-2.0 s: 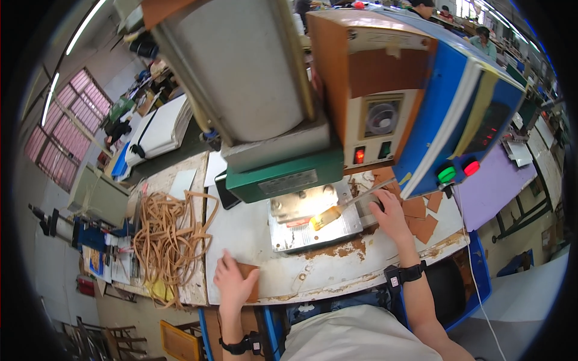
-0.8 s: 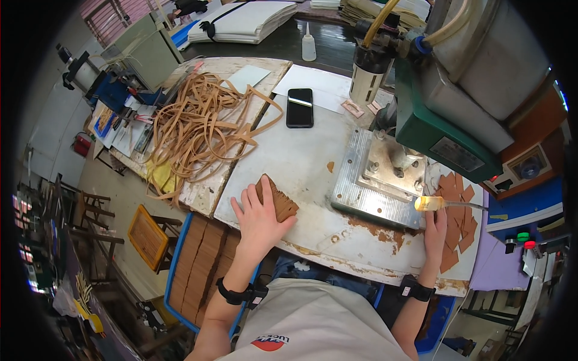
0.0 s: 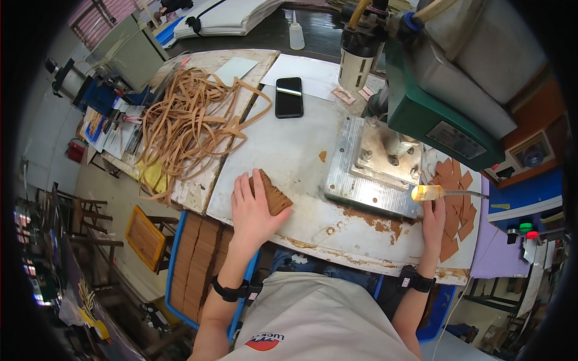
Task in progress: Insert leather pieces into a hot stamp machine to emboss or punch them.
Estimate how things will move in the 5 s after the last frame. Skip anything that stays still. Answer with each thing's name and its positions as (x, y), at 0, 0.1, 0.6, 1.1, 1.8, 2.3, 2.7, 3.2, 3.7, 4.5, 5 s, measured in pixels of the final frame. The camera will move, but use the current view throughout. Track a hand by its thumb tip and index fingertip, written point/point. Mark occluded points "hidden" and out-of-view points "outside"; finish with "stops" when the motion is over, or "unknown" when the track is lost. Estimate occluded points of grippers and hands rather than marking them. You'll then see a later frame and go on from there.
stack of brown leather pieces: (269, 193) (269, 194) (270, 194) (269, 194) (255, 188) (254, 190) (260, 192) (252, 185) (251, 182) (267, 187) (267, 187)
left hand: (286, 209)/(255, 170) (286, 210)/(255, 170) (285, 208)/(254, 170) (284, 210)/(254, 170) (277, 199)/(230, 166) (278, 202)/(221, 170) (284, 203)/(227, 168) (278, 197)/(217, 166) (278, 197)/(215, 165) (283, 199)/(247, 156) (284, 197)/(248, 156)
right hand: (428, 200)/(431, 186) (427, 200)/(430, 186) (426, 199)/(429, 186) (425, 198)/(428, 186) (426, 199)/(428, 187) (428, 199)/(430, 187) (428, 199)/(431, 186) (428, 198)/(430, 186) (428, 199)/(431, 186) (428, 198)/(430, 187) (441, 206)/(443, 197)

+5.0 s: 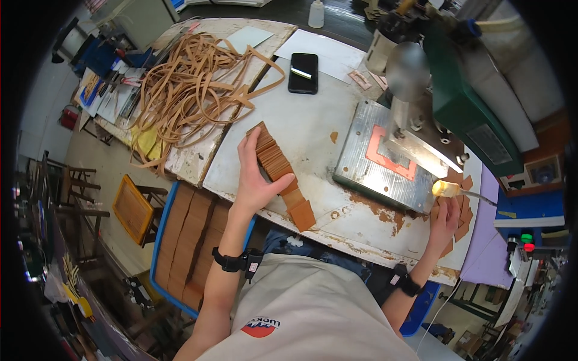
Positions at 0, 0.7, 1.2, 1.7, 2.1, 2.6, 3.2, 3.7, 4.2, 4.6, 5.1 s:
stack of brown leather pieces: (274, 162) (277, 159) (278, 155) (268, 171) (282, 171) (282, 173) (278, 179) (279, 180) (279, 181) (279, 183) (274, 183)
left hand: (290, 174)/(256, 127) (294, 177)/(263, 127) (293, 181)/(257, 127) (288, 194)/(236, 146) (291, 200)/(257, 137) (287, 207)/(259, 147) (299, 210)/(267, 155) (301, 205)/(262, 153) (292, 209)/(260, 152) (297, 207)/(258, 155) (294, 202)/(256, 156)
right hand: (443, 204)/(446, 196) (299, 212)/(300, 195) (293, 187)/(299, 173) (298, 143)/(285, 132) (303, 155)/(287, 137) (302, 158)/(284, 140) (254, 169)/(266, 120) (262, 173)/(266, 137) (301, 167)/(283, 146) (258, 177)/(270, 128) (259, 183)/(267, 140)

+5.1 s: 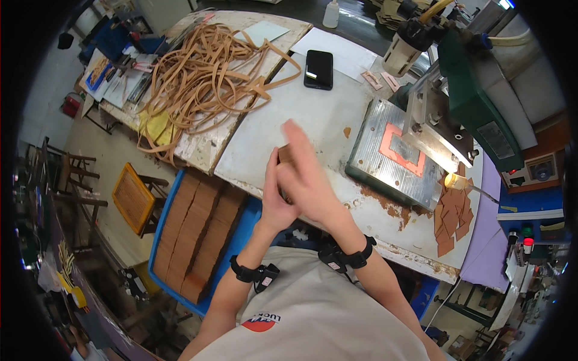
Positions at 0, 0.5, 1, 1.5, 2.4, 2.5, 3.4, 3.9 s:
stack of brown leather pieces: (292, 173) (304, 174) (297, 175) (296, 175) (316, 168) stops
left hand: (308, 194)/(274, 146) (309, 205)/(286, 145) (301, 204)/(284, 145) (302, 204)/(283, 144) (322, 196)/(299, 142) (321, 196)/(299, 141) (322, 195)/(299, 141) (324, 198)/(303, 144)
right hand: (279, 171)/(288, 130) (329, 166)/(313, 144) (439, 228)/(434, 225) (446, 221)/(448, 212) (378, 263)/(371, 263) (383, 271)/(373, 271) (453, 325)/(434, 340) (479, 330)/(458, 353)

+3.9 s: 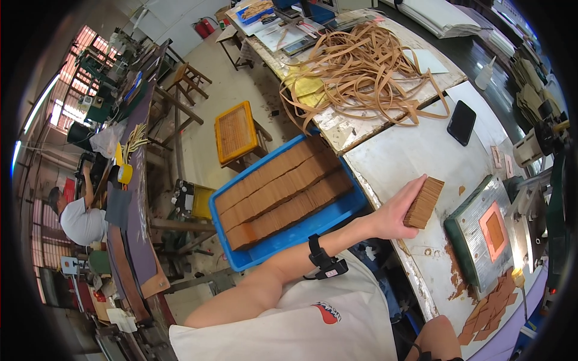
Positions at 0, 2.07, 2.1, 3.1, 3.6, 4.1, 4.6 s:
stack of brown leather pieces: (424, 202) (411, 200) (409, 197) (403, 193) (407, 174) (403, 176) (404, 177)
left hand: (413, 228)/(424, 174) (394, 226)/(427, 168) (394, 223)/(425, 167) (403, 216)/(420, 178) (399, 200)/(428, 168) (410, 201)/(419, 161) (411, 200)/(419, 162)

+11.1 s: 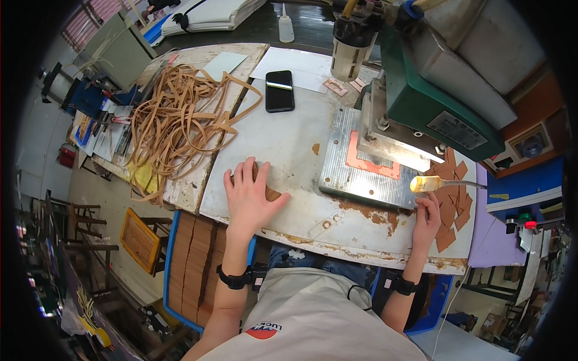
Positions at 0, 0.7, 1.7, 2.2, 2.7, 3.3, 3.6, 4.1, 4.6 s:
stack of brown leather pieces: (262, 184) (262, 183) (266, 190) (272, 198) (269, 197) (269, 195) (269, 196) (266, 197) (262, 185)
left hand: (284, 196)/(266, 165) (284, 195)/(267, 165) (281, 208)/(272, 164) (286, 210)/(276, 170) (288, 209)/(273, 177) (287, 207)/(273, 176) (287, 207)/(272, 177) (281, 207)/(256, 166) (276, 198)/(255, 157)

